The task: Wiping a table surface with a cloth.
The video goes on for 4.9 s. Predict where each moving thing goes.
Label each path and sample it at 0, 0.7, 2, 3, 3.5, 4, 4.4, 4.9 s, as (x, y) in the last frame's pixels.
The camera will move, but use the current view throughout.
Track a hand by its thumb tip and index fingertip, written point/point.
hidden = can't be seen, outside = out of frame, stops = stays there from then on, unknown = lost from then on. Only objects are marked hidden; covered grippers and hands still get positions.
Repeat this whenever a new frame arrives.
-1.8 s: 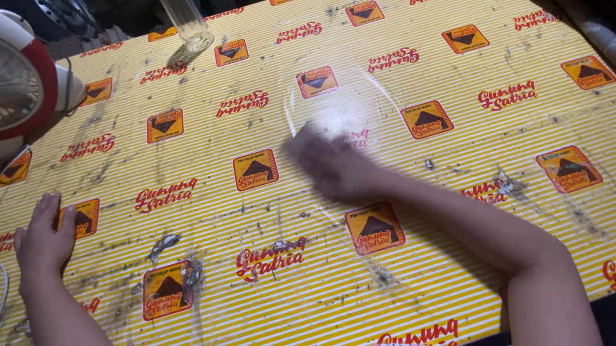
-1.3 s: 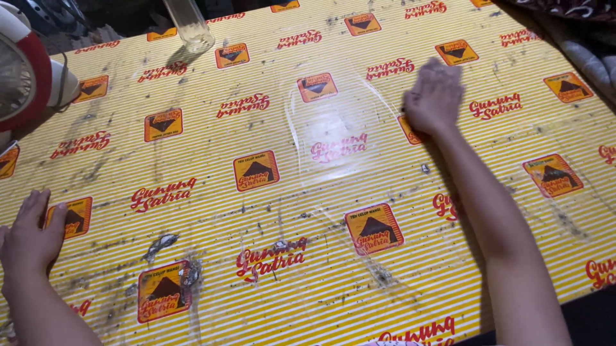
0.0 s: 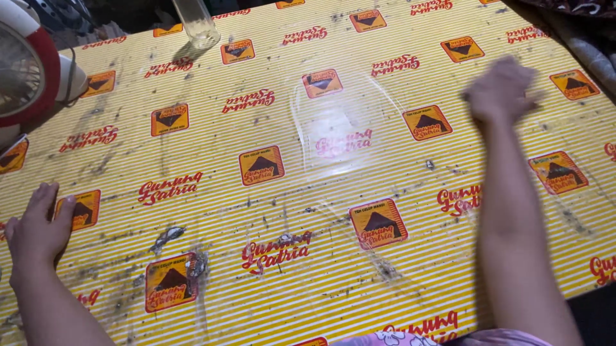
folded gray-brown cloth: (504, 79) (302, 80) (501, 84) (358, 76) (256, 313) (392, 72) (301, 255) (406, 95)
right hand: (473, 89)/(513, 66) (288, 94)/(295, 62) (470, 90)/(492, 68) (342, 91)/(345, 66) (301, 334)/(257, 321) (374, 90)/(380, 62) (339, 307)/(299, 276) (398, 122)/(401, 90)

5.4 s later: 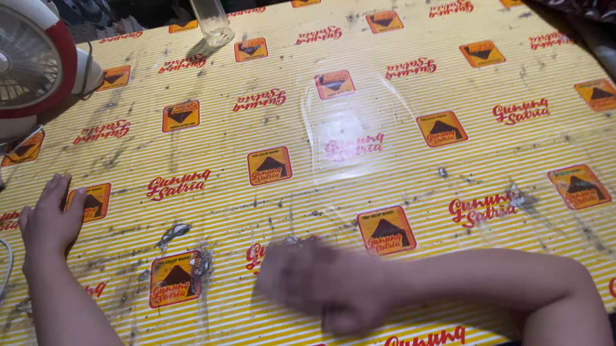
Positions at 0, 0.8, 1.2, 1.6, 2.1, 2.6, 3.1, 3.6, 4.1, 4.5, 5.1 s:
folded gray-brown cloth: (284, 276) (527, 90) (343, 86) (101, 239) (374, 68) (472, 94) (250, 252) (536, 101) (299, 225) (333, 153) (279, 280)
right hand: (326, 315)/(284, 293) (486, 100)/(514, 77) (331, 104)/(329, 75) (126, 277)/(87, 259) (357, 79)/(362, 50) (451, 101)/(466, 86) (283, 291)/(243, 268) (496, 116)/(512, 91) (324, 272)/(294, 245) (341, 189)/(322, 160) (319, 321)/(279, 295)

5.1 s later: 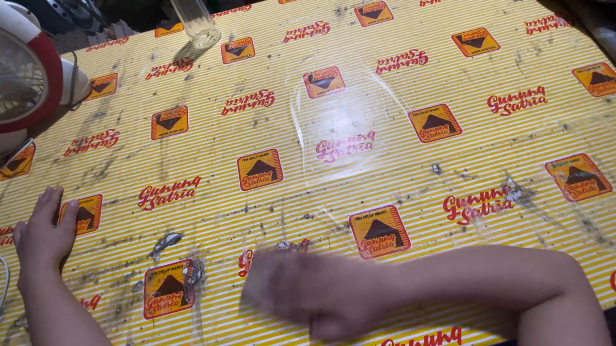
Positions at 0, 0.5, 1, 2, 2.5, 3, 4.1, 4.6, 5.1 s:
folded gray-brown cloth: (271, 284) (419, 88) (452, 85) (287, 180) (470, 117) (326, 245) (310, 288) (450, 103) (334, 205)
left hand: (75, 202)/(57, 185) (80, 202)/(63, 186) (87, 200)/(70, 185) unknown
right hand: (314, 324)/(271, 299) (403, 107)/(408, 71) (421, 100)/(439, 64) (301, 222)/(272, 186) (448, 142)/(451, 119) (355, 289)/(323, 256) (349, 328)/(308, 299) (425, 135)/(432, 100) (354, 240)/(331, 199)

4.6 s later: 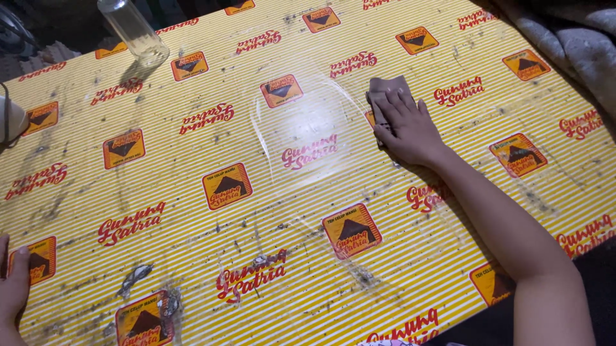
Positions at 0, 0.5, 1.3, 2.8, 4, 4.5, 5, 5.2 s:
folded gray-brown cloth: (390, 99) (292, 209) (287, 218) (274, 307) (291, 278) (423, 89) (220, 236) (273, 100)
right hand: (372, 131)/(374, 97) (315, 241)/(287, 204) (312, 261)/(281, 231) (328, 345)/(282, 324) (336, 306)/(295, 283) (402, 113)/(406, 82) (267, 263)/(227, 246) (275, 137)/(262, 112)

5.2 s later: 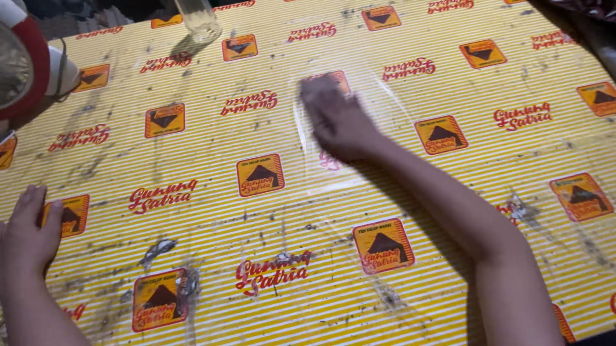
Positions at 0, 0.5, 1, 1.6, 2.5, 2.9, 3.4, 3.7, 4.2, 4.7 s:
folded gray-brown cloth: (321, 97) (265, 314) (427, 85) (413, 100) (367, 109) (323, 133) (311, 228) (381, 155) (323, 202) (377, 100)
left hand: (58, 199)/(41, 183) (122, 180)/(102, 163) (313, 240)/(317, 198) (315, 250)/(327, 215) (304, 223)/(297, 183) (276, 195)/(257, 158) (274, 198)/(255, 160) (276, 199)/(258, 160) (279, 199)/(267, 162) (275, 193)/(284, 166)
right hand: (317, 134)/(308, 107) (314, 343)/(266, 319) (396, 108)/(409, 78) (392, 130)/(406, 96) (349, 143)/(359, 108) (334, 171)/(324, 133) (344, 269)/(313, 232) (392, 198)/(371, 159) (355, 257)/(328, 219) (366, 141)/(364, 108)

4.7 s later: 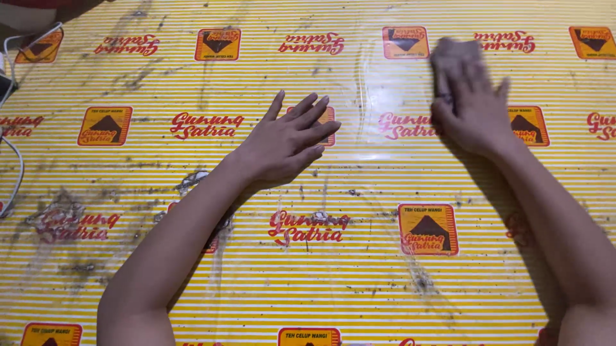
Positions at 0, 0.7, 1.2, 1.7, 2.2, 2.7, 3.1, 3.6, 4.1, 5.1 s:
folded gray-brown cloth: (456, 65) (455, 61) (345, 221) (554, 82) (406, 79) (348, 75) (529, 41) (327, 209) outside (373, 36)
left hand: (321, 150)/(335, 122) (313, 127)/(321, 93) (310, 123)/(318, 90) (314, 124)/(321, 92) (311, 122)/(318, 90) (307, 126)/(319, 103) (310, 126)/(321, 104) (311, 124)/(321, 103) (311, 125)/(322, 102) (330, 158)/(344, 131)
right hand: (428, 112)/(437, 73) (433, 109)/(436, 74) (387, 250)/(352, 217) (506, 113)/(537, 76) (392, 119)/(389, 75) (332, 113)/(333, 72) (464, 57)/(500, 22) (325, 290)/(312, 206) (584, 77)/outside (358, 49)/(360, 19)

